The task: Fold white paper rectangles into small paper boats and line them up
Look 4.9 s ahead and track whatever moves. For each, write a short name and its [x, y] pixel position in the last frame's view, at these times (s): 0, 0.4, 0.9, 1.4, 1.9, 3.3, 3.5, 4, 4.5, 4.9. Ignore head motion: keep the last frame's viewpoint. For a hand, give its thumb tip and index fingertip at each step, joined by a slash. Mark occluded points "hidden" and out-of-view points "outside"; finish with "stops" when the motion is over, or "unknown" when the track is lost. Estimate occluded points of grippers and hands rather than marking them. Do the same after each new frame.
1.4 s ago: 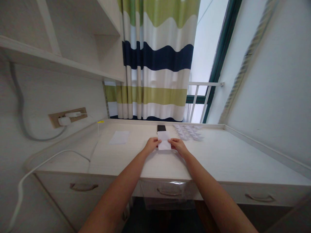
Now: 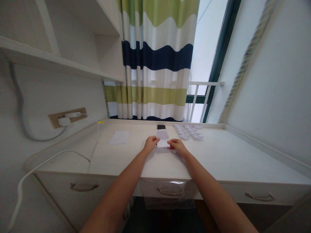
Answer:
white paper sheet: [163, 139] [161, 137] [164, 141] [165, 143] [166, 145] [164, 144] [165, 144] [164, 142] [164, 145] [164, 146]
left hand: [160, 139]/[160, 140] [159, 137]/[159, 139] [163, 141]/[163, 142] [164, 143]/[164, 143] [164, 145]/[164, 146] [160, 139]/[161, 141] [163, 141]/[163, 141] [163, 143]/[163, 137] [163, 143]/[162, 143] [163, 142]/[163, 144]
right hand: [166, 142]/[168, 144] [166, 143]/[168, 143] [169, 139]/[169, 139] [170, 138]/[171, 138] [171, 137]/[171, 137] [170, 143]/[166, 141] [170, 142]/[166, 141] [167, 141]/[166, 139] [167, 142]/[167, 143] [167, 141]/[166, 144]

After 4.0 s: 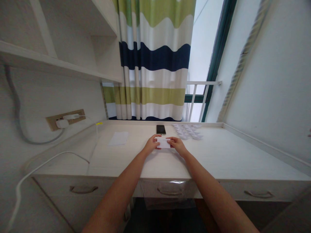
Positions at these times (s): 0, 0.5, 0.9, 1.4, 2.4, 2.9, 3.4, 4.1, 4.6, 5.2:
left hand: [162, 144]/[162, 137] [163, 143]/[162, 143] [162, 142]/[163, 144] [162, 142]/[162, 143] [164, 143]/[163, 147] [160, 140]/[161, 141] [164, 144]/[164, 143] [162, 143]/[162, 140] stops

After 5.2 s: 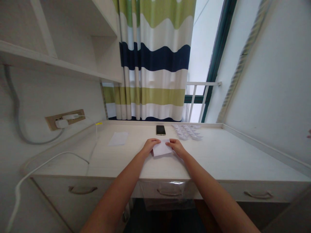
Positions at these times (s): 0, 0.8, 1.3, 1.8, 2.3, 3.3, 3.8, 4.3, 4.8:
white paper sheet: [162, 148] [157, 148] [156, 148] [156, 148] [158, 148] [161, 141] [161, 142] [163, 144] [165, 145]
left hand: [161, 143]/[161, 142] [158, 139]/[157, 140] [158, 139]/[156, 141] [158, 138]/[156, 141] [160, 140]/[159, 139] [164, 143]/[162, 140] [165, 144]/[162, 141] [164, 147]/[164, 144] [165, 148]/[164, 145]
right hand: [165, 143]/[165, 143] [163, 145]/[158, 142] [162, 147]/[158, 143] [162, 148]/[157, 143] [164, 145]/[160, 141] [164, 142]/[165, 143] [164, 142]/[165, 143] stops

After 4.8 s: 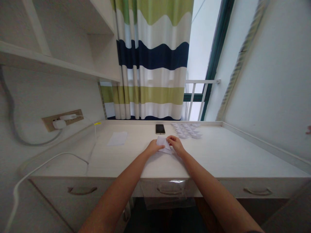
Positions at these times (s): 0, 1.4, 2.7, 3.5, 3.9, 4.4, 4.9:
white paper sheet: [164, 144] [159, 139] [165, 144] [165, 146] [164, 146] [164, 148] [164, 149]
left hand: [164, 147]/[164, 144] [160, 140]/[158, 138] [164, 142]/[164, 141] [163, 141]/[165, 137] [164, 140]/[166, 137] [165, 145]/[164, 146] [165, 145]/[164, 146]

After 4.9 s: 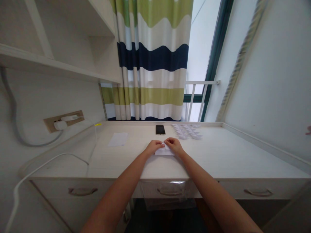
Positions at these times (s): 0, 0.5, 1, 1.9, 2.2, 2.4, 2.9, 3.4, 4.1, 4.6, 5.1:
white paper sheet: [164, 150] [163, 150] [164, 151] [164, 150] [164, 150] [164, 148] [165, 147] [165, 149] [159, 140] [160, 144] [163, 140]
left hand: [165, 145]/[164, 147] [165, 147]/[165, 147] [166, 148]/[164, 148] [166, 146]/[164, 149] [167, 146]/[163, 150] [165, 144]/[165, 149] [165, 142]/[166, 146] [167, 145]/[165, 148] [158, 137]/[158, 138] [160, 141]/[160, 141] [162, 138]/[162, 139]
right hand: [164, 141]/[164, 144] [164, 142]/[164, 143] [164, 142]/[163, 144] [164, 141]/[165, 144] [164, 142]/[164, 145] [165, 141]/[165, 144] [167, 138]/[167, 142] [165, 140]/[165, 143] [168, 138]/[166, 136] [164, 145]/[162, 142] [167, 139]/[166, 140]

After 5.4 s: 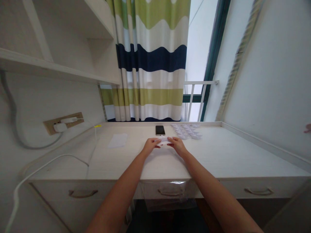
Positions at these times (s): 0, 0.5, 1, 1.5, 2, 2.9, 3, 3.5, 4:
left hand: [163, 140]/[163, 141] [161, 139]/[162, 140] [162, 139]/[161, 134] [163, 143]/[161, 140] [162, 143]/[160, 139] [157, 139]/[158, 140] [158, 139]/[158, 139] [155, 138]/[157, 139] [159, 141]/[158, 137]

